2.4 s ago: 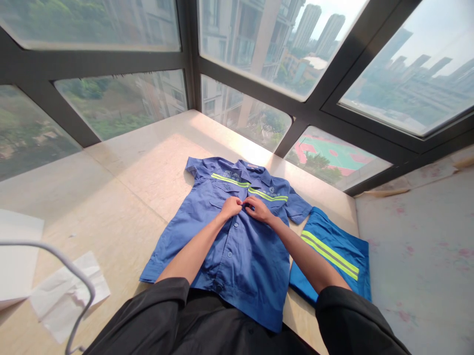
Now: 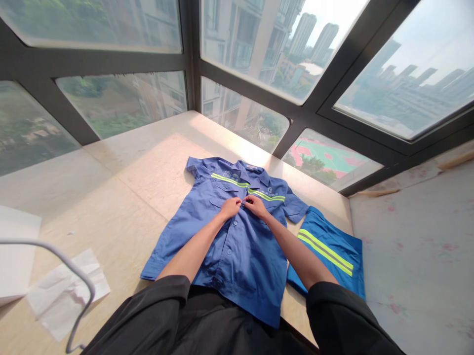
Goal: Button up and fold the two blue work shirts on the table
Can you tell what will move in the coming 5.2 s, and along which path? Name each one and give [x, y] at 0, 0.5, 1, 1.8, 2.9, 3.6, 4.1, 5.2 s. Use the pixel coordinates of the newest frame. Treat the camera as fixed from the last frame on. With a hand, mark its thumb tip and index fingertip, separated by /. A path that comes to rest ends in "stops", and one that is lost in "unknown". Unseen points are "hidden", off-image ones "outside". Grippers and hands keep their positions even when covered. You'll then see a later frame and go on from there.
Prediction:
blue button-up work shirt with yellow stripes: [233, 234] [232, 234] [230, 233] [236, 222] stops
left hand: [240, 204]/[243, 205] [238, 204]/[240, 201] [241, 214]/[241, 205] [245, 188]/[246, 188] [248, 186]/[246, 187] [249, 187]/[248, 188] [244, 190]/[249, 188] [244, 190]/[246, 190]
right hand: [245, 204]/[243, 202] [243, 207]/[242, 205] [245, 207]/[245, 203] [251, 190]/[246, 188] [249, 188]/[245, 186] [249, 188]/[246, 189] [249, 188]/[245, 188] [249, 188]/[250, 185]

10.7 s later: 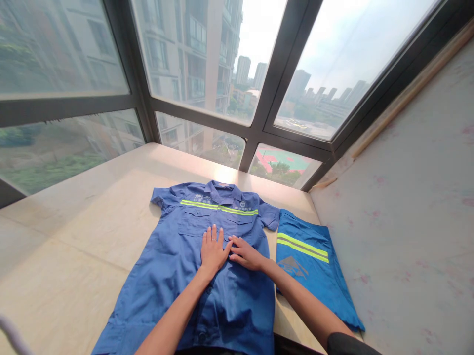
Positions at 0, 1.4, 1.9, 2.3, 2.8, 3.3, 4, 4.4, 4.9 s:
blue button-up work shirt with yellow stripes: [212, 252] [209, 255] [207, 250] [207, 249] [213, 246] stops
left hand: [229, 242]/[221, 229] [226, 241]/[217, 229] [256, 210]/[252, 210] [256, 214]/[255, 205] [266, 225]/[263, 205] [266, 224]/[261, 203] [256, 211]/[257, 201] [256, 194]/[252, 187] [261, 209]/[258, 201]
right hand: [231, 258]/[226, 248] [274, 199]/[279, 200] [273, 209]/[274, 212] [266, 213]/[269, 214] [278, 209]/[277, 209] [275, 211]/[277, 213] [261, 214]/[258, 208] [249, 226]/[243, 218] [255, 242]/[256, 227]

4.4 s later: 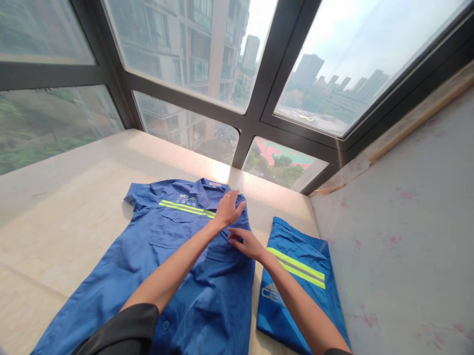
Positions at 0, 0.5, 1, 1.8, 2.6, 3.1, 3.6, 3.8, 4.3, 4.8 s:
left hand: [243, 201]/[241, 191] [250, 217]/[248, 206] [245, 208]/[245, 204] [133, 203]/[129, 195] [119, 180]/[122, 182] [164, 199]/[167, 196] [167, 220]/[166, 205] [168, 218]/[165, 203] [165, 216]/[165, 203] [141, 229]/[144, 218]
right hand: [231, 240]/[225, 230] [238, 257]/[242, 238] [240, 257]/[243, 240] [167, 208]/[173, 197] [165, 201]/[169, 188] [178, 189]/[177, 184] [157, 201]/[161, 190] [159, 199]/[164, 189] [186, 239]/[187, 221] [209, 259]/[210, 242]

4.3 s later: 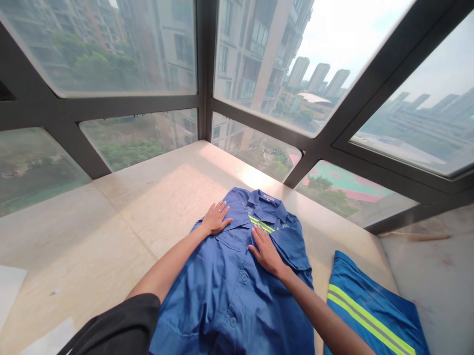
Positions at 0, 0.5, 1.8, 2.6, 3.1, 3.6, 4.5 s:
blue button-up work shirt with yellow stripes: [246, 266] [246, 266] [246, 266] [246, 266] [246, 266] [246, 266] [257, 260]
left hand: [231, 219]/[229, 207] [215, 226]/[215, 217] [221, 230]/[221, 216] [231, 221]/[231, 209] [257, 256]/[256, 243] outside/[267, 349] [235, 343]/[252, 330]
right hand: [250, 246]/[250, 229] [268, 273]/[269, 256] [269, 273]/[270, 255] [277, 265]/[277, 249] [278, 270]/[282, 255] outside/[273, 351] outside

